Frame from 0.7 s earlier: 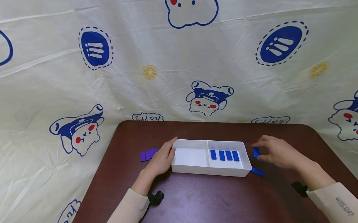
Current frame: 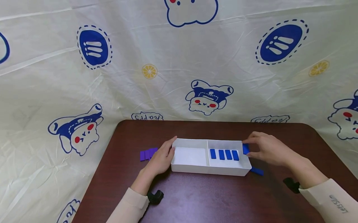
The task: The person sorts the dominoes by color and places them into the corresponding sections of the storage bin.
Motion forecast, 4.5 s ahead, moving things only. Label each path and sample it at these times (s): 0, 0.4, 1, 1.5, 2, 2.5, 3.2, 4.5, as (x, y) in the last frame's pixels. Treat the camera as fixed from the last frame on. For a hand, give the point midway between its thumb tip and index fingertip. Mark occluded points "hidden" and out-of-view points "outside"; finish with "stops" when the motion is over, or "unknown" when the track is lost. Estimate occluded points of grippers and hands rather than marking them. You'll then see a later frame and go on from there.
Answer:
blue domino: (246, 149) (240, 150) (232, 153) (227, 156) (222, 158) (217, 161) (215, 163) (215, 163)
right hand: (248, 150) (243, 151) (235, 153) (230, 156) (226, 158) (221, 161) stops

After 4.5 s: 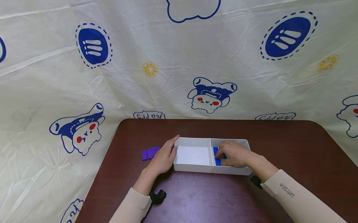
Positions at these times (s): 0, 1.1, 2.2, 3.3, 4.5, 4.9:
right hand: (223, 162) (232, 154) (258, 151) (266, 165) (264, 169) (262, 169)

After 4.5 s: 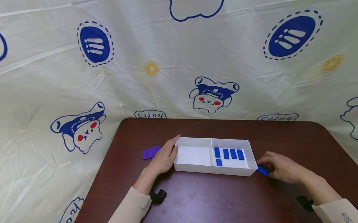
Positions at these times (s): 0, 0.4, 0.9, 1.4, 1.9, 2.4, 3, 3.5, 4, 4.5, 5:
blue domino: (263, 170) (261, 170) (259, 169) (260, 166) (263, 162) (264, 157) (258, 148) (248, 147) (241, 150) (235, 154) (230, 160)
right hand: (265, 170) (264, 170) (262, 170) (263, 166) (265, 163) (267, 157) (260, 150) (251, 148) (245, 152) (239, 155) (234, 160)

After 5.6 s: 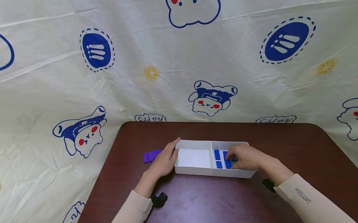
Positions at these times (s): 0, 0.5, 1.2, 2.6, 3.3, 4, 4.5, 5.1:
right hand: (233, 164) (232, 164) (232, 165) (233, 155) (245, 149) stops

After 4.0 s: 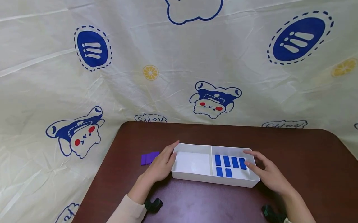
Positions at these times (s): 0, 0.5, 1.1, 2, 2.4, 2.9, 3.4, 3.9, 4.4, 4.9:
purple domino: hidden hidden hidden (165, 155) (165, 155) (165, 155) (166, 154) (169, 149) (182, 151) (190, 153)
left hand: (184, 147) (184, 146) (182, 145) (172, 151) (172, 153) (173, 154) (174, 153) (178, 149) (190, 152) (198, 153)

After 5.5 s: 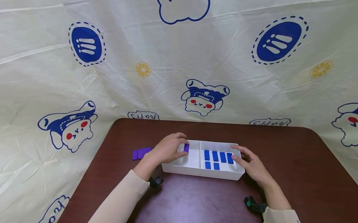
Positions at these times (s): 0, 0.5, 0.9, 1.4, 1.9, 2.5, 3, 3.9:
purple domino: (186, 148) (190, 151) (193, 152) (195, 154) stops
left hand: (194, 148) (199, 151) (201, 152) stops

